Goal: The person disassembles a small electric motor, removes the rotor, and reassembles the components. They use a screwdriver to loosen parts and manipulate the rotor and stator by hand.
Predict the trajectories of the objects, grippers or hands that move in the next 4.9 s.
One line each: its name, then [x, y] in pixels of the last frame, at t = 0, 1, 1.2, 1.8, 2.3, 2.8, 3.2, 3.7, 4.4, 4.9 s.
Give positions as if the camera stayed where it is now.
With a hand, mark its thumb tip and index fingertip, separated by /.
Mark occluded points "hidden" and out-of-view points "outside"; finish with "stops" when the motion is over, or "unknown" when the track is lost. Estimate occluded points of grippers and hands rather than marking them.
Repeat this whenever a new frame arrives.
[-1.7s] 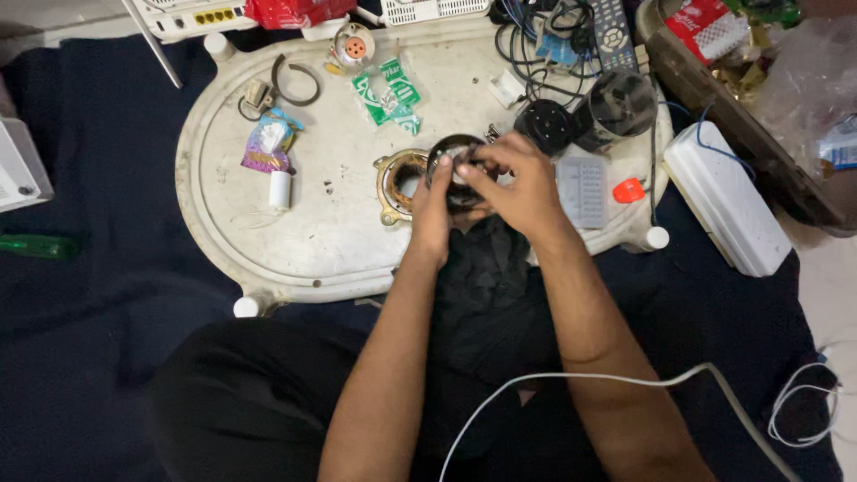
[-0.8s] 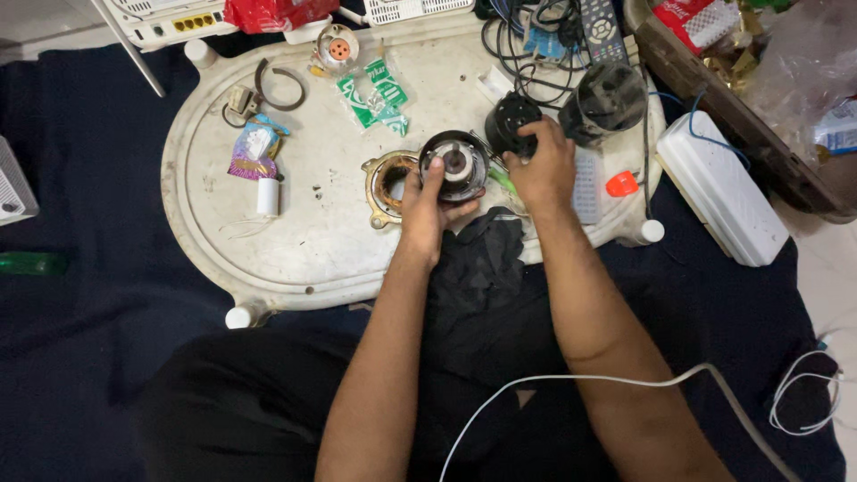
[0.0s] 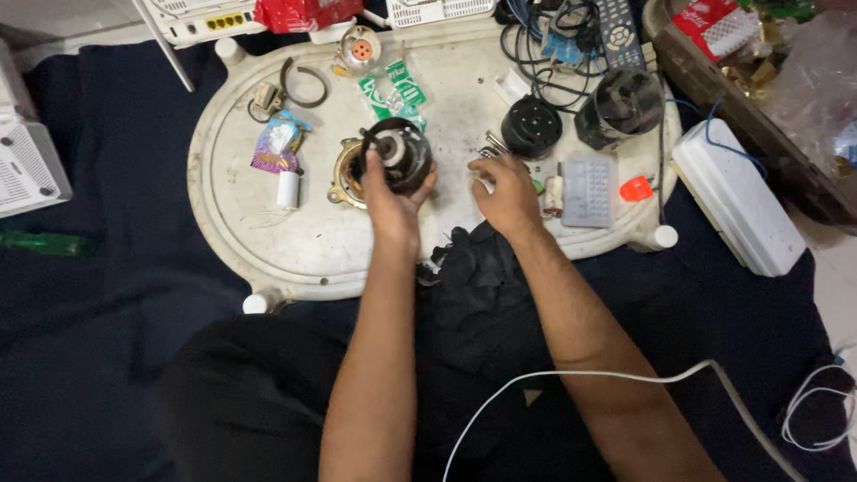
black motor end housing: [396, 155] [461, 176] stops
metal rotor with shaft: [387, 146] [464, 170] [466, 163] [463, 173] stops
left hand: [371, 152]/[392, 143] [453, 167]/[454, 166] [440, 164]/[459, 166] [438, 176]/[446, 171] [437, 178]/[445, 169] [440, 180]/[444, 167] [457, 189]/[428, 159] [481, 212]/[430, 158] [482, 211]/[433, 163] [484, 212]/[435, 163]
right hand: [475, 185]/[475, 168] [478, 159]/[467, 158] [481, 155]/[470, 146] [466, 166]/[472, 157] [464, 171]/[466, 146] [461, 174]/[466, 148] [471, 168]/[468, 150] [465, 173]/[461, 149] [460, 176]/[478, 158] [459, 174]/[474, 161]

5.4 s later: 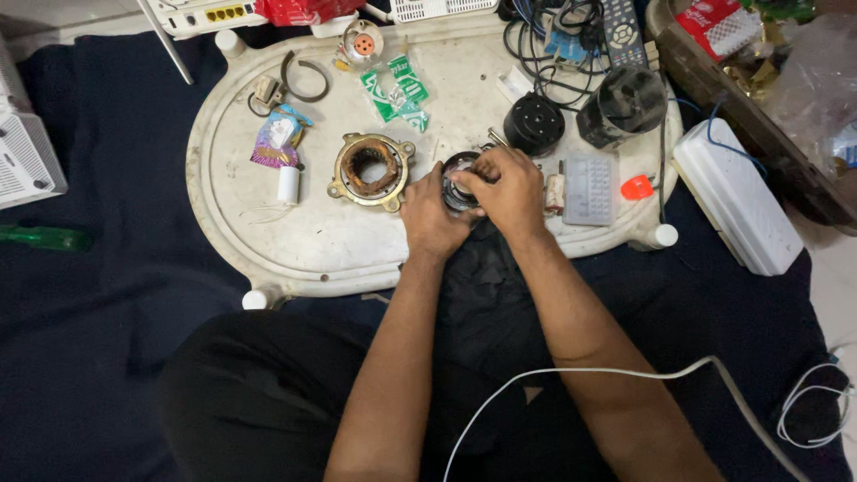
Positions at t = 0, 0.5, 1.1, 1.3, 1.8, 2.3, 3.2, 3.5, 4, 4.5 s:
small lime-green screwdriver: hidden hidden hidden [492, 210] [512, 177] [555, 137] [514, 137] [512, 140] [518, 140] [520, 140]
left hand: [481, 213]/[436, 165] [481, 213]/[435, 165] [478, 209]/[436, 163] [482, 211]/[431, 164] [476, 192]/[465, 173] [479, 188]/[463, 159] [479, 191]/[454, 154] stops
right hand: [458, 176]/[477, 164] [457, 174]/[474, 166] [462, 171]/[475, 166] [491, 163]/[499, 148] [511, 185]/[517, 168] [556, 126]/[567, 115] [503, 143]/[513, 127] [502, 146]/[508, 132] [508, 142]/[512, 132] [510, 144]/[512, 134]

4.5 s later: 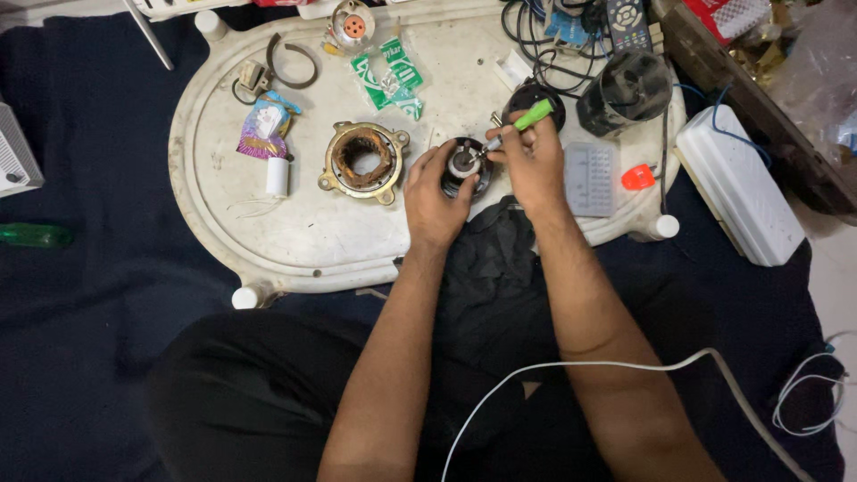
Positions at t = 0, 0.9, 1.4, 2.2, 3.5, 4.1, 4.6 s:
brass-framed stator with copper windings: [363, 161] [363, 161] [363, 161] [363, 161] [365, 161] [438, 108] [450, 131]
black perforated motor end cap: [534, 112] [542, 110] [549, 101] stops
small lime-green screwdriver: [518, 125] [484, 148] stops
bunch of long metal bolts: [497, 123] [497, 123] [514, 125] [509, 124] [520, 131] stops
left hand: [474, 180]/[450, 143] [462, 176]/[444, 145] [465, 182]/[443, 141] [459, 168]/[445, 140] [340, 179]/[346, 175] [403, 124]/[402, 122] [424, 145]/[422, 150]
right hand: [507, 128]/[509, 119] [531, 151]/[525, 132] [508, 170]/[513, 161] [496, 159]/[505, 139] [383, 196]/[385, 183] [456, 152]/[453, 130] [470, 166]/[471, 166]

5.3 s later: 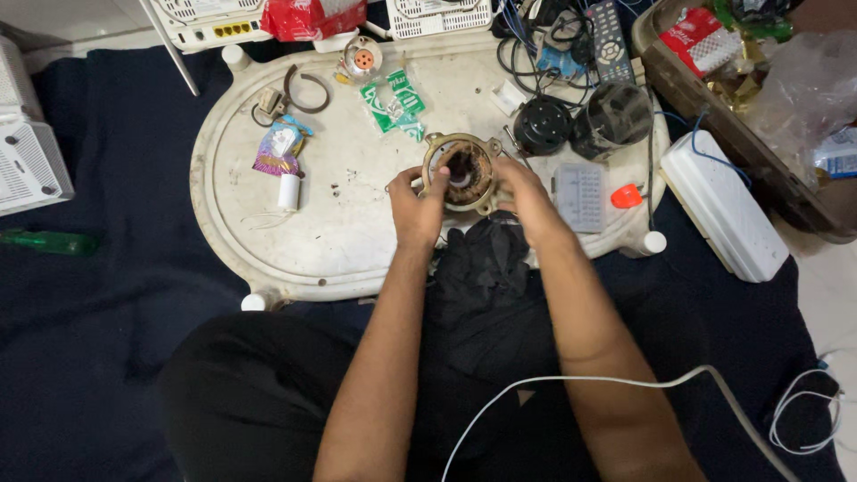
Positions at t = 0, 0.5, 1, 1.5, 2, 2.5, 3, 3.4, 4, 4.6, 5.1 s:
black motor end housing: [452, 188] [452, 188] [452, 188] [452, 188] [452, 188] [452, 188] [454, 191] [456, 194] [483, 163] [468, 170] [462, 170]
metal rotor with shaft: [461, 171] [461, 171] [461, 171] [461, 171] [461, 171] [461, 171] [452, 179] [459, 174] [473, 161] [485, 150] [479, 157]
brass-framed stator with copper windings: [461, 171] [460, 176] [461, 180] [459, 175] [460, 169] [404, 159] [401, 190] [394, 192] [418, 191] [431, 194] [419, 195]
left hand: [443, 170]/[423, 173] [451, 166]/[428, 162] [452, 168]/[433, 180] [450, 166]/[434, 176] [454, 156]/[431, 163] [366, 160]/[389, 147] [365, 188]/[387, 183] [357, 190]/[382, 182] [388, 181]/[392, 189] [427, 176]/[401, 183] [422, 184]/[370, 175]
right hand: [497, 168]/[486, 162] [486, 153]/[480, 161] [481, 155]/[484, 158] [479, 150]/[481, 155] [495, 140]/[483, 142] [482, 165]/[484, 148] [445, 203]/[466, 170] [453, 190]/[471, 170] [515, 156]/[492, 156] [494, 162]/[480, 164] [472, 170]/[481, 159]

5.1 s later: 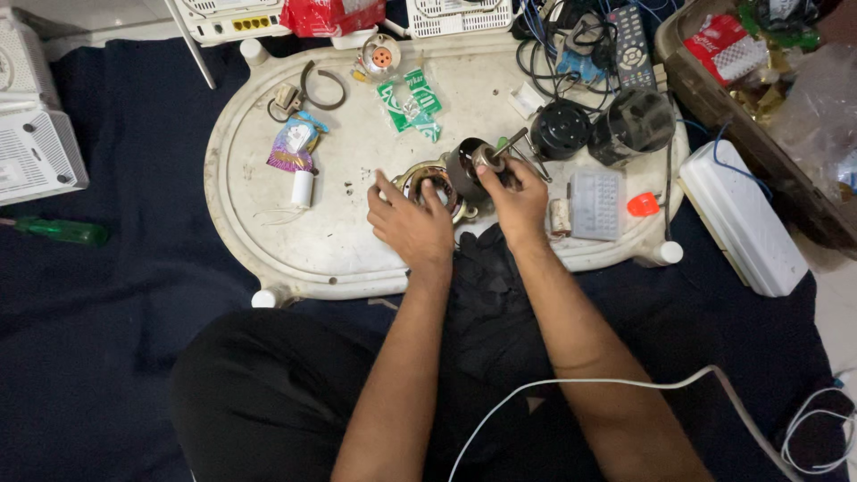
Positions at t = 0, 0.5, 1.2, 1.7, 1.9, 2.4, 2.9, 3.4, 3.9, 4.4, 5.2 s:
black motor end housing: [473, 169] [457, 168] [459, 176] [456, 179] [453, 177] [454, 177] [457, 176] [456, 174] [461, 173] stops
metal rotor with shaft: [491, 157] [480, 157] [472, 166] [471, 166] [485, 154] [472, 163] [476, 163] [472, 162] stops
left hand: [432, 183]/[380, 173] [445, 168]/[432, 156] [423, 156]/[445, 136] [420, 159]/[453, 153] [416, 158]/[452, 155] [416, 160]/[453, 160] [421, 160]/[451, 158] [419, 161]/[456, 157] [425, 160]/[458, 156] [440, 165]/[454, 157] [438, 163]/[449, 157]
right hand: [483, 169]/[492, 158] [478, 172]/[487, 152] [455, 188]/[472, 159] [462, 184]/[474, 151] [480, 168]/[487, 134] [464, 179]/[476, 146] [471, 178]/[481, 151] [465, 182]/[480, 150] [463, 192]/[474, 148] [463, 195]/[473, 145] [460, 186]/[471, 156]

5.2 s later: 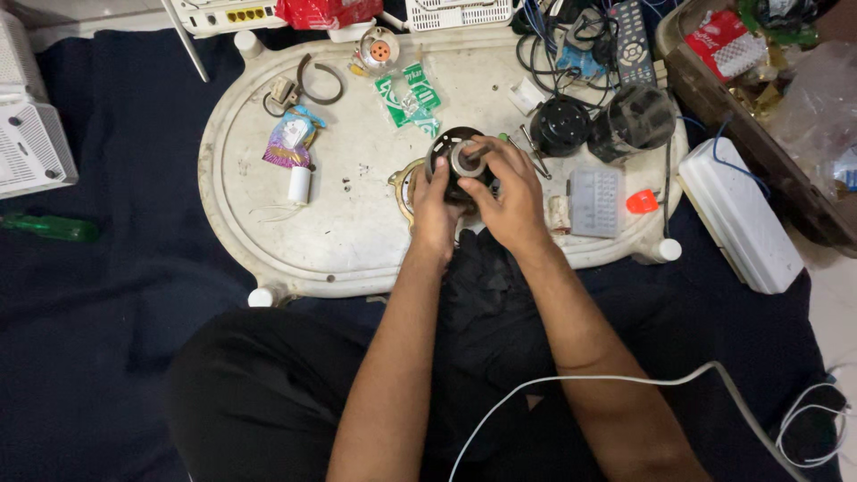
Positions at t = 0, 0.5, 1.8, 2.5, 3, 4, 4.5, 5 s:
black motor end housing: [459, 165] [468, 165] [441, 152] [444, 156] [457, 158] [465, 163] [487, 148] [484, 164]
metal rotor with shaft: [469, 159] [476, 160] [475, 180] [483, 166] [498, 164] [469, 162] [510, 148] [462, 160]
left hand: [438, 160]/[449, 154] [425, 160]/[455, 153] [403, 150]/[435, 140] [419, 152]/[442, 153] [443, 156]/[458, 164] [432, 155]/[462, 156] [478, 168]/[456, 134] [504, 198]/[454, 139]
right hand: [461, 183]/[472, 153] [462, 180]/[480, 154] [457, 190]/[463, 162] [464, 186]/[485, 145] [486, 144]/[503, 149] [474, 170]/[479, 153] [509, 149]/[507, 140] [504, 167]/[486, 157]

